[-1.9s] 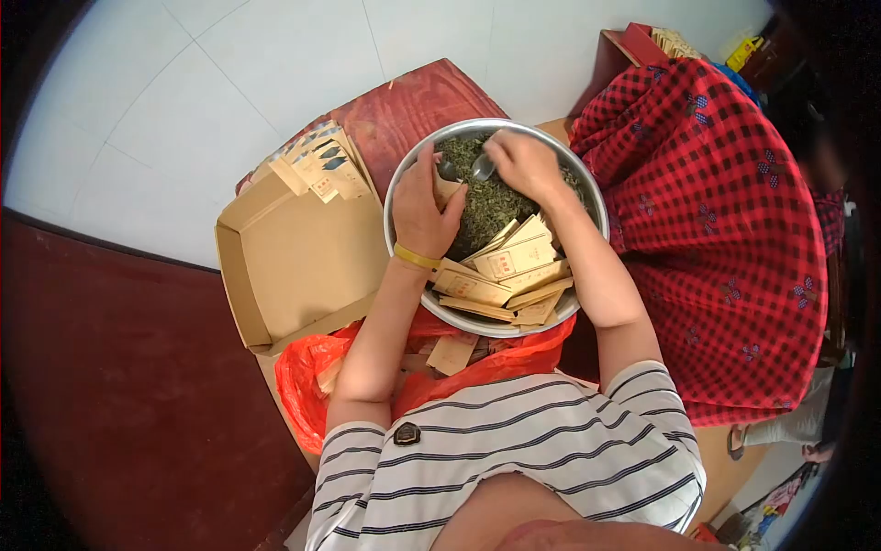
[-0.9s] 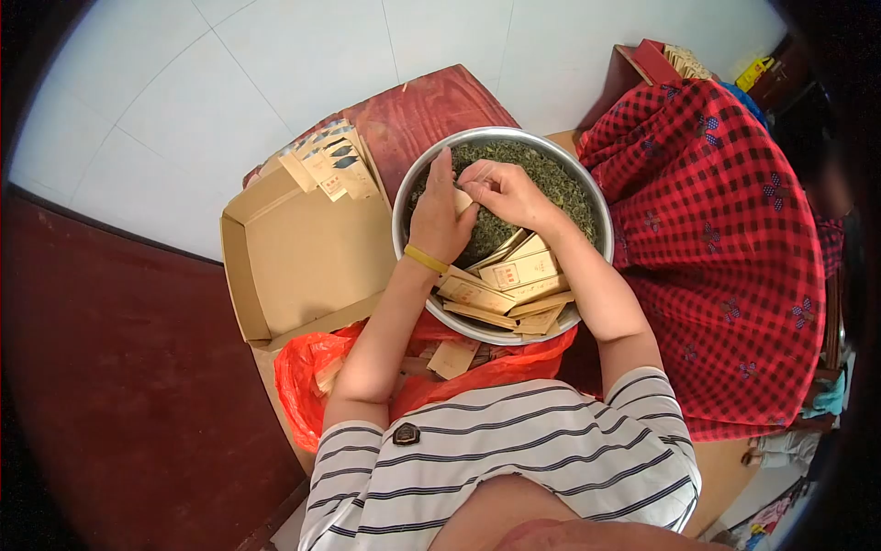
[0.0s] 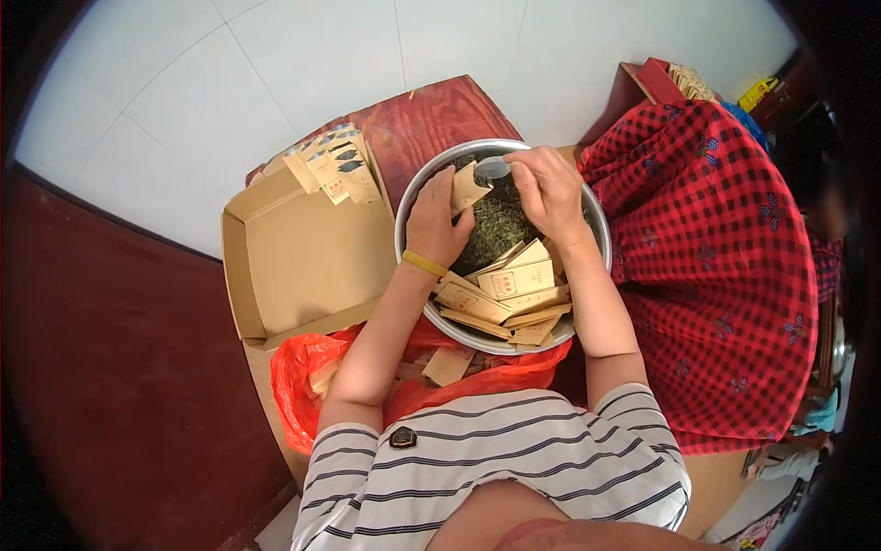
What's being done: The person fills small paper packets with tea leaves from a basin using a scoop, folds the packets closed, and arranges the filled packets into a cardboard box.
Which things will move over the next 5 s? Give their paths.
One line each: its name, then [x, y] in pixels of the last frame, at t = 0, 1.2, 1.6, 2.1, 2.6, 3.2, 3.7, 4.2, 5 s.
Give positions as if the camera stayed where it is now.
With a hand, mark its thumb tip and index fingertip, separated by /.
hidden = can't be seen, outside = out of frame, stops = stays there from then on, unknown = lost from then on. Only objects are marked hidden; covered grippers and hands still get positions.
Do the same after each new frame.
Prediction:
clear plastic scoop: [494, 168] [504, 191] [500, 180] [495, 164] [490, 222] [483, 238] [475, 255] stops
kraft paper tea packet: [468, 187] [452, 185] [458, 186] [461, 186] [457, 188] [468, 216] [480, 218] [475, 200] [280, 177]
left hand: [467, 208]/[451, 166] [461, 204]/[440, 165] [462, 205]/[442, 168] [462, 208]/[443, 170] [463, 205]/[441, 167] [488, 238]/[490, 222] [483, 228]/[479, 207] [474, 207]/[471, 181] [286, 177]/[282, 173]
right hand: [512, 165]/[508, 162] [498, 185]/[501, 182] [504, 171]/[507, 172] [521, 149]/[519, 149] [514, 180]/[518, 177] [487, 219]/[480, 209] [477, 237]/[479, 220] [481, 199]/[478, 192] [486, 202]/[476, 185]

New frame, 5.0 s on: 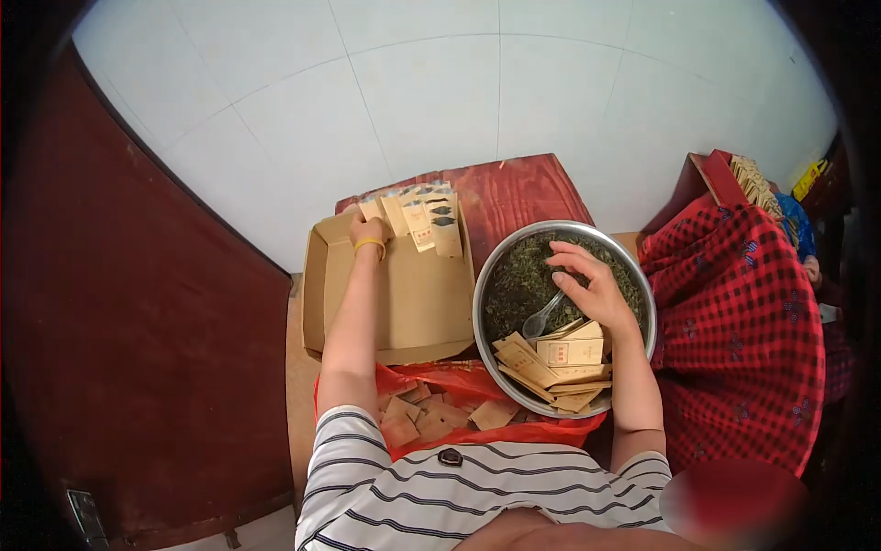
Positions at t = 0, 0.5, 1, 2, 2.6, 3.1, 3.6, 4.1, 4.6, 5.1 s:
clear plastic scoop: [541, 318] [545, 317] [544, 318] [542, 313] [541, 315] [543, 311] [531, 288] stops
kraft paper tea packet: [372, 214] [363, 215] [381, 246] [383, 219] [387, 215] [403, 209] [407, 223] [412, 238] [408, 262] [402, 237]
bunch of kraft tea packets: [401, 211] [401, 211] [401, 211] [401, 211] [410, 220] [420, 213] [425, 208] [407, 204] [418, 212] [409, 205]
left hand: [377, 215]/[373, 209] [363, 220]/[358, 217] [449, 230]/[450, 227] [362, 204]/[362, 196] [385, 212]/[381, 214] [390, 198]/[387, 191] [389, 175]/[392, 170] [375, 177]/[379, 169] [387, 182]/[392, 180] [394, 170]/[393, 164]
right hand: [559, 279]/[553, 263] [566, 269]/[563, 263] [564, 300]/[569, 298] [565, 296]/[564, 288] [564, 297]/[562, 288] [565, 296]/[564, 286] [530, 290]/[524, 281] [434, 282]/[432, 280] [419, 268]/[423, 253] [407, 239]/[412, 236]

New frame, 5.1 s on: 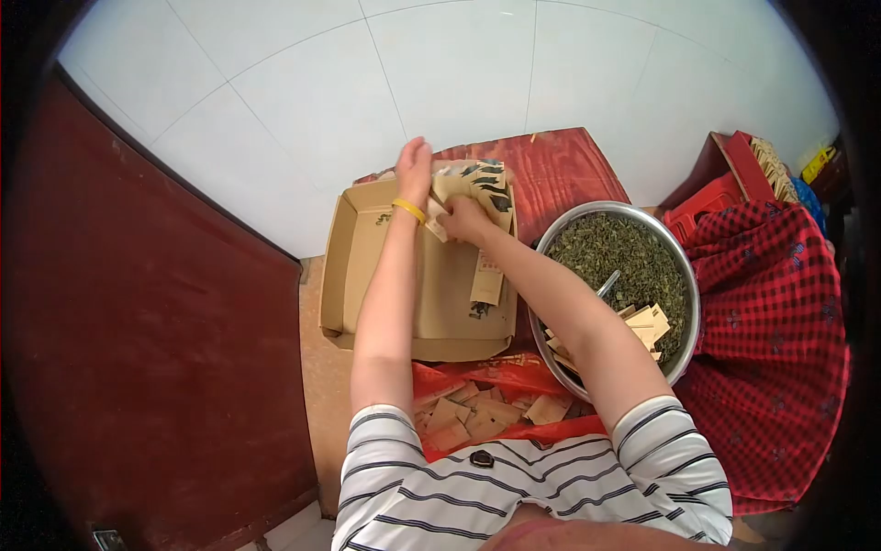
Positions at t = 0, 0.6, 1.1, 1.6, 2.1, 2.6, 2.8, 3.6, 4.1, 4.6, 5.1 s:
kraft paper tea packet: [438, 220] [436, 183] [449, 183] [443, 180] [409, 229] [409, 229] [409, 229] [409, 229] [396, 221] [390, 215] [365, 209]
kraft paper tea packet: [486, 281] [486, 281] [486, 281] [486, 281] [486, 281] [498, 265] [474, 265] [434, 264] [359, 196] [362, 202] [355, 185]
bunch of kraft tea packets: [457, 187] [457, 179] [471, 187] [466, 182] [446, 203] stops
left hand: [424, 145]/[421, 139] [438, 191]/[434, 189] [453, 189]/[452, 178] [440, 183]/[432, 179] [449, 214]/[442, 216] [501, 302]/[487, 270] [462, 286]/[457, 270] [418, 262]/[419, 259] [343, 196]/[344, 198] [350, 204]/[350, 205] [349, 205]/[345, 191]
right hand: [439, 221]/[443, 218] [446, 211]/[441, 200] [491, 193]/[478, 154] [475, 180]/[491, 148] [471, 182]/[478, 148] [474, 183]/[478, 148] [474, 190]/[473, 154] [440, 258]/[446, 255] [412, 238]/[412, 230] [408, 225]/[410, 220] [377, 209]/[381, 208]

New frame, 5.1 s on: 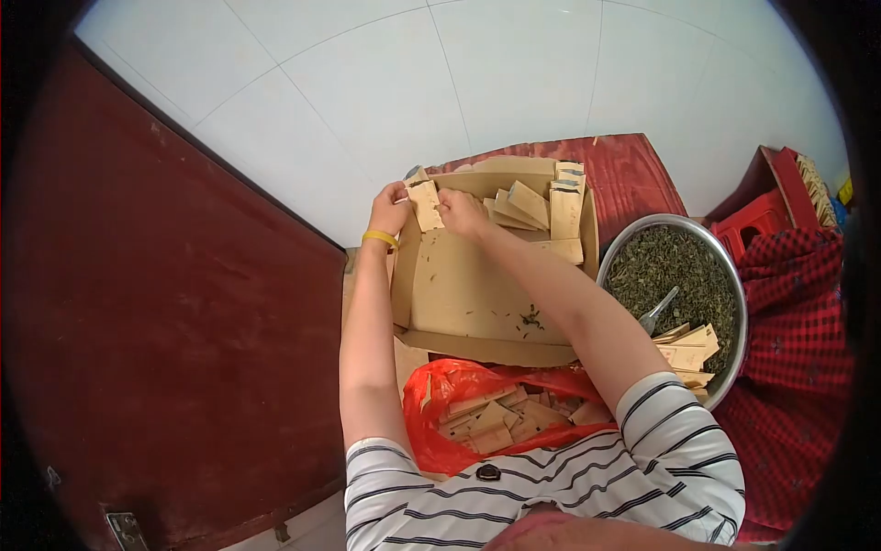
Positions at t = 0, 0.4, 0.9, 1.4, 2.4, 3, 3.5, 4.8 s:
kraft paper tea packet: [425, 205] [430, 198] [430, 197] [429, 196] [420, 188] [426, 192] [418, 187] [421, 186]
bunch of kraft tea packets: [518, 207] [518, 207] [505, 218] [506, 216] [441, 204] [457, 197] [447, 193] [456, 189]
left hand: [407, 200]/[403, 185] [427, 190]/[413, 185] [424, 191]/[413, 189] [424, 192]/[414, 191] [424, 201]/[414, 190] [452, 222]/[398, 180] [440, 202]/[389, 183] [428, 201]/[405, 196]
right hand: [438, 206]/[441, 205] [450, 208]/[452, 199] [501, 225]/[484, 198] [484, 211]/[476, 202] [452, 200]/[442, 169] [464, 180]/[456, 165] [459, 189]/[440, 161] [473, 174]/[475, 170]

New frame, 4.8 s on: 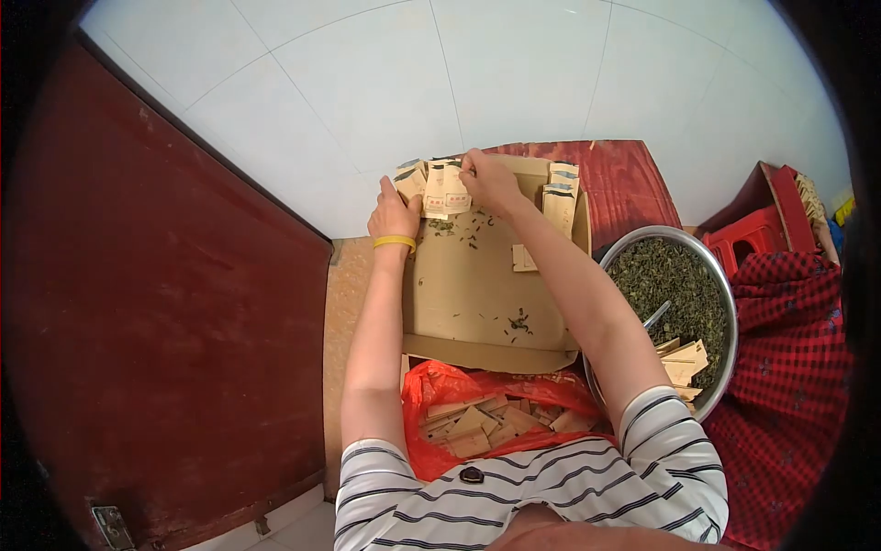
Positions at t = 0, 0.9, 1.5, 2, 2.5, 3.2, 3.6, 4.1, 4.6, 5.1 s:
kraft paper tea packet: [534, 258] [534, 258] [534, 258] [555, 258] [550, 264] [512, 243] [442, 229] [419, 209] [415, 212] [410, 215]
left hand: [416, 199]/[393, 192] [434, 202]/[395, 200] [429, 191]/[377, 167] [534, 274]/[533, 243] [522, 256]/[525, 252] [508, 250]/[511, 242] [437, 228]/[432, 206] [422, 222]/[389, 211] [443, 195]/[401, 159] [563, 232]/[548, 201]
right hand: [464, 173]/[467, 169] [455, 179]/[448, 154] [462, 176]/[458, 152] [561, 210]/[553, 179] [567, 224]/[559, 204] [536, 250]/[530, 220] [455, 220]/[460, 217] [445, 222]/[438, 219] [523, 205]/[513, 178] [563, 219]/[554, 198]

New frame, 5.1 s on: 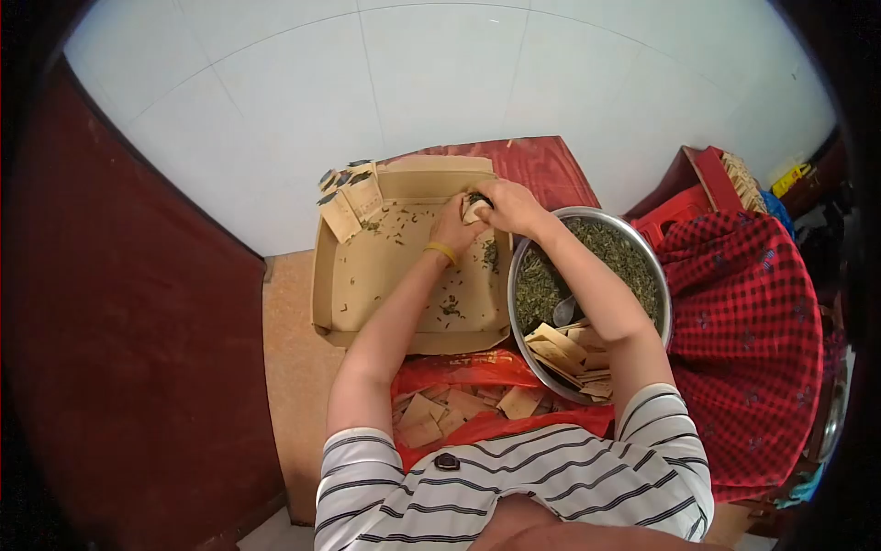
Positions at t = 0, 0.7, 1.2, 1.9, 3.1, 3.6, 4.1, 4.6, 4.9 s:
clear plastic scoop: [564, 311] [564, 311] [564, 311] [564, 311] [564, 311] [601, 318] [622, 321] [699, 367] hidden
stack of kraft tea packets: [476, 208] [390, 195] [392, 193] [382, 195] [378, 196] [392, 191] [405, 194] stops
flat kraft paper packet: hidden hidden hidden hidden hidden hidden [607, 338] [608, 335] [605, 286]
left hand: [484, 223]/[467, 196] [378, 178]/[377, 175] [382, 192]/[370, 175] [394, 224]/[362, 197] [380, 223]/[368, 231] [375, 217]/[372, 234] [583, 296]/[573, 296] [572, 339]/[565, 338] [568, 291]/[568, 300]
right hand: [481, 208]/[471, 190] [384, 173]/[381, 167] [410, 212]/[410, 200] [402, 216]/[400, 212] [394, 215]/[397, 218] [419, 206]/[426, 211] [583, 286]/[581, 276] [592, 298]/[588, 291] [607, 244]/[606, 246]

